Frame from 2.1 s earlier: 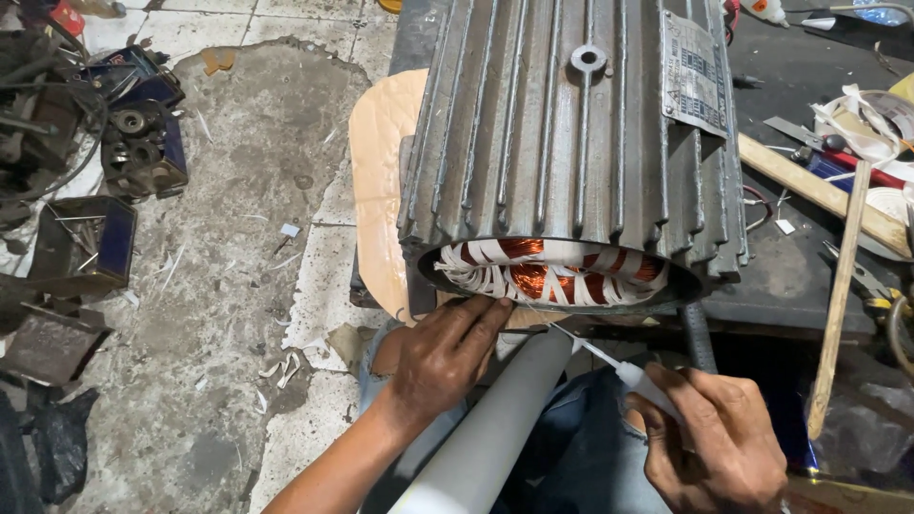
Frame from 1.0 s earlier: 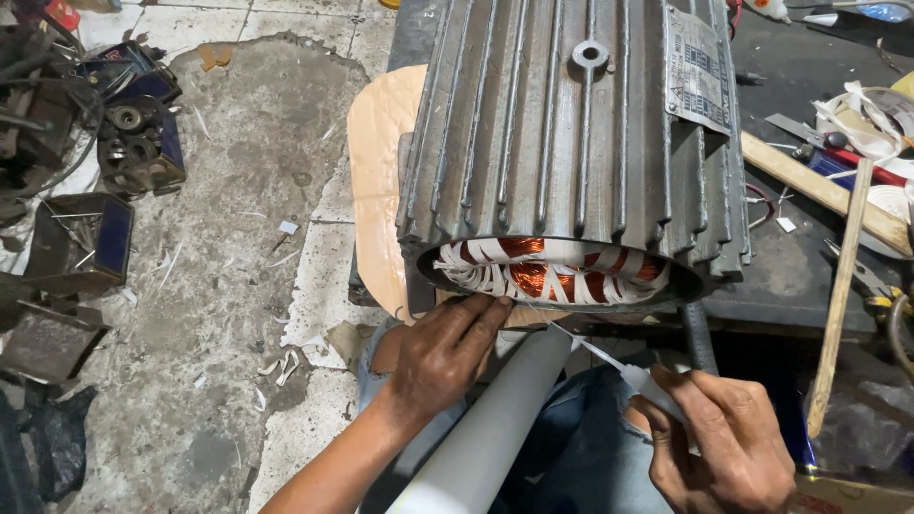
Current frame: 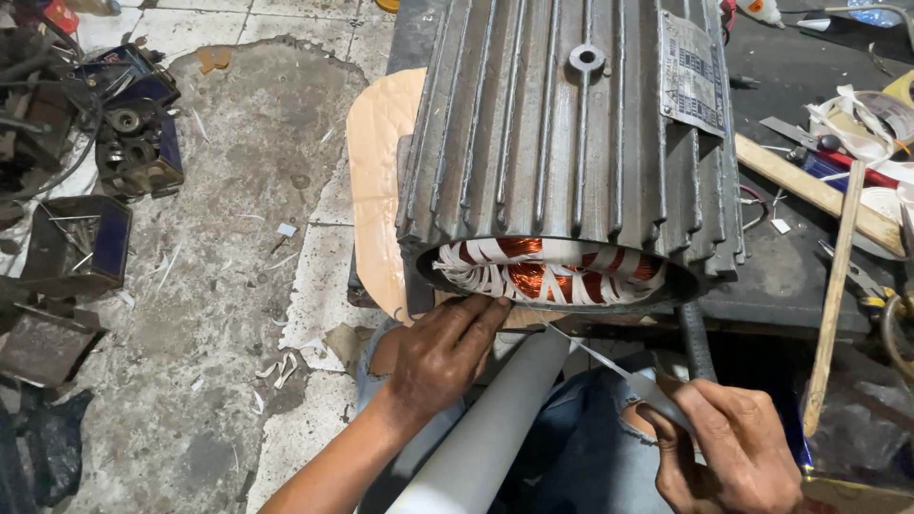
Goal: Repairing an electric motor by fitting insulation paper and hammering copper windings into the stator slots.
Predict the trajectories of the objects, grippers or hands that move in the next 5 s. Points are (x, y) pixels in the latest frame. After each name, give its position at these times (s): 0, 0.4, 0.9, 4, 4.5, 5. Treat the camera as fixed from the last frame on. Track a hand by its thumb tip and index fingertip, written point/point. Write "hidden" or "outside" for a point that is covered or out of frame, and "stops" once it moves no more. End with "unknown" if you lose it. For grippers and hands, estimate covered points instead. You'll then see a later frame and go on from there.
small white glue bottle: (656, 397) (670, 410) outside outside stops
yellow-tipped hammer with black handle: (693, 328) (693, 328) (693, 328) (693, 328) (683, 313) (710, 308)
left hand: (497, 316)/(503, 299) (495, 319)/(502, 297) (500, 314)/(519, 293) (439, 352)/(418, 376) (451, 356)/(435, 350) (437, 353)/(428, 334)
right hand: (663, 420)/(671, 388) (682, 436)/(689, 395) outside unknown

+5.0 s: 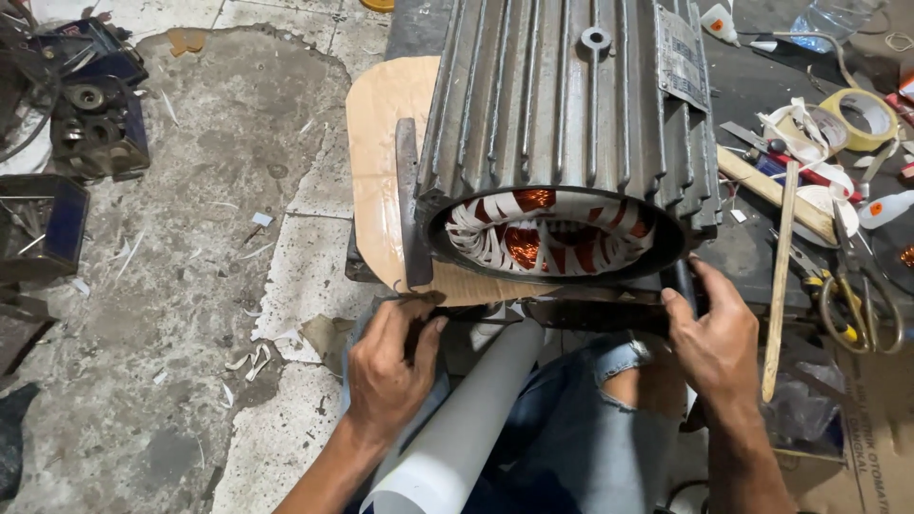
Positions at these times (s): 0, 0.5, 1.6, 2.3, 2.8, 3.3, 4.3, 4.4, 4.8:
yellow-tipped hammer with black handle: (683, 280) (786, 265) (815, 325) (747, 394) (717, 434) (562, 443) (568, 262) (558, 265) (559, 266)
flat dark metal bar: (408, 204) (408, 204) hidden hidden (422, 166) (463, 368) (578, 325) (570, 331) (557, 336)
left hand: (440, 318)/(432, 301) (444, 307)/(431, 311) (418, 253)/(408, 211) (399, 227)/(398, 211) (357, 220)/(350, 212) (413, 431)/(410, 428) (499, 290)/(526, 296) stops
right hand: (673, 297)/(698, 262) (695, 354)/(729, 326) (706, 384)/(727, 372) (679, 424)/(682, 412) (621, 459)/(631, 460) (537, 492)/(538, 461) (560, 319)/(575, 263) (555, 323)/(560, 264) (563, 328)/(567, 267)

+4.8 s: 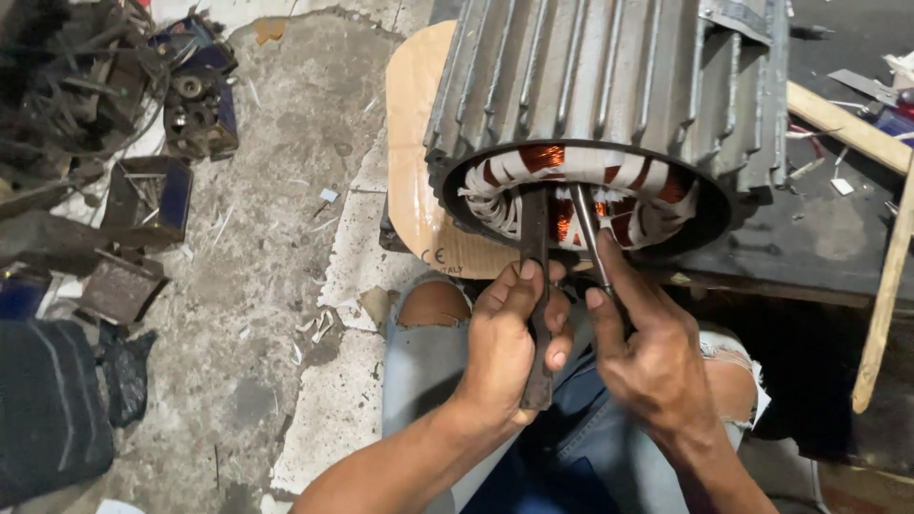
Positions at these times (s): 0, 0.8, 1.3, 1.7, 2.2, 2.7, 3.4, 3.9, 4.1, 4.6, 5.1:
yellow-tipped hammer with black handle: (591, 236) (620, 243) (585, 362) (507, 433) (496, 425) (504, 425) (610, 377) (633, 259) (631, 253) (614, 254) (636, 262)
flat dark metal bar: (536, 293) (549, 294) (518, 362) (421, 371) (436, 372) (445, 366) (528, 342) (549, 306) (549, 302) (536, 308) (569, 307)
left hand: (528, 268)/(559, 275) (538, 263)/(570, 268) (551, 419)/(548, 397) (468, 401)/(467, 395) (477, 396)/(480, 395) (479, 391)/(487, 392) (525, 373)/(560, 387) (538, 275)/(573, 281) (538, 270)/(575, 272) (524, 274)/(558, 279) (552, 269)/(592, 281)
right hand: (599, 306)/(605, 239) (620, 288)/(627, 226) (604, 436)/(612, 402) (576, 279)/(567, 256) (532, 204)/(525, 205) (557, 203)/(550, 207) (590, 458)/(604, 423) (628, 359)/(653, 294) (633, 328)/(650, 257) (612, 330)/(620, 262) (633, 324)/(651, 270)

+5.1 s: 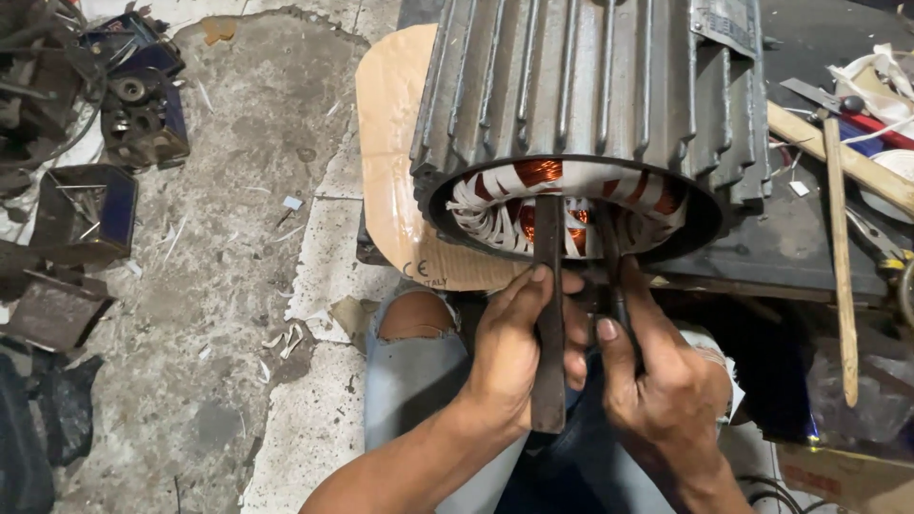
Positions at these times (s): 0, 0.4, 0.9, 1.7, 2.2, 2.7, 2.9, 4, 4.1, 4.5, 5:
yellow-tipped hammer with black handle: (613, 264) (613, 262) (587, 247) (603, 245) (642, 240) (621, 241) (635, 228) (660, 229) (648, 230) (650, 223) (639, 253)
flat dark metal bar: (550, 311) (538, 311) (537, 309) (555, 301) (560, 303) (557, 298) (558, 301) (567, 303) (570, 303) (584, 304) (576, 309)
left hand: (531, 274)/(570, 284) (523, 274)/(556, 280) (525, 275)/(556, 287) (543, 270)/(571, 288) (542, 263)/(577, 287) (541, 268)/(561, 291) (540, 265)/(572, 291) (554, 268)/(573, 290) (555, 266)/(578, 288) (564, 267)/(594, 303) (567, 272)/(588, 295)
right hand: (612, 325)/(628, 272) (613, 321)/(617, 258) (610, 330)/(609, 268) (629, 339)/(624, 267) (658, 327)/(657, 262) (650, 328)/(662, 320) (664, 322)/(658, 256) (697, 333)/(675, 232) (697, 337)/(670, 239) (703, 325)/(684, 241) (687, 335)/(668, 265)

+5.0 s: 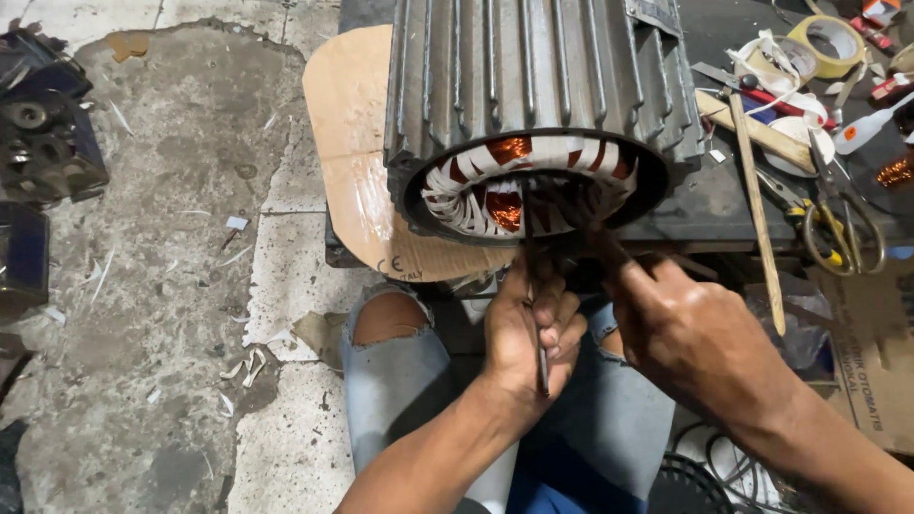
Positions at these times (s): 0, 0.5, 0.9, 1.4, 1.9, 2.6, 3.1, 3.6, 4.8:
yellow-tipped hammer with black handle: (583, 228) (591, 277) (581, 222) (567, 216) (577, 213) (568, 407) (472, 382) (437, 363) (424, 340)
flat dark metal bar: (533, 286) (517, 303) (533, 295) (540, 299) (543, 300) (492, 359) (462, 360) (410, 325) (383, 298)
left hand: (521, 253)/(542, 271) (494, 279)/(530, 309) (515, 259)/(543, 287) (527, 261)/(553, 272) (544, 266)/(555, 281) (522, 396)/(539, 386) (504, 379)/(496, 369) (467, 338)/(459, 337) (447, 315)/(438, 276)
right hand: (629, 297)/(608, 237) (662, 386)/(639, 307) (654, 328)/(625, 246) (638, 314)/(616, 244) (651, 312)/(637, 263) (632, 458)/(627, 410) (571, 430)/(577, 392) (905, 235)/outside (771, 298)/(794, 252)

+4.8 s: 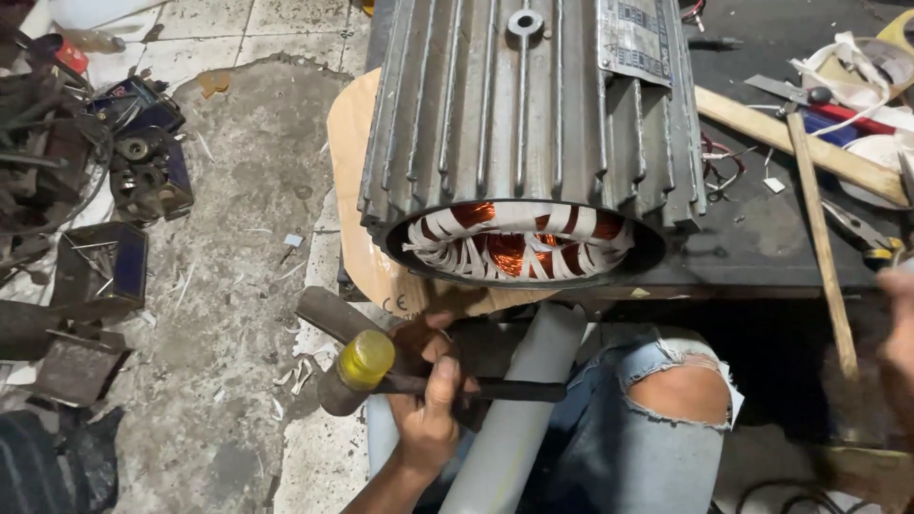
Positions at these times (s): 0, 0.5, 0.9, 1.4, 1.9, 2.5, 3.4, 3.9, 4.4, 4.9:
small white glue bottle: hidden (669, 390) (636, 345) (624, 323) (619, 320) (617, 318) (615, 319) (627, 322) (618, 319) (620, 320)
yellow-tipped hammer with black handle: (421, 385) (424, 362) (420, 359) (427, 360) (426, 362) (432, 375) (429, 367) stops
flat dark metal bar: (383, 343) (387, 312) (384, 312) (391, 307) (391, 306) (399, 315) (403, 306) stops
left hand: (445, 360)/(440, 319) (454, 333)/(461, 348) (453, 332)/(456, 356) (461, 339)/(458, 355) (462, 336)/(463, 362) (460, 341)/(445, 283) (465, 335)/(460, 343) (464, 331)/(455, 280) stops
right hand: (860, 335)/(890, 282) (660, 395)/(683, 374) (620, 349)/(647, 330) (609, 324)/(630, 324) (599, 318)/(622, 323) (603, 320)/(621, 319) (607, 320)/(634, 341) (623, 321)/(667, 368) (604, 321)/(627, 325) (612, 316)/(662, 369)

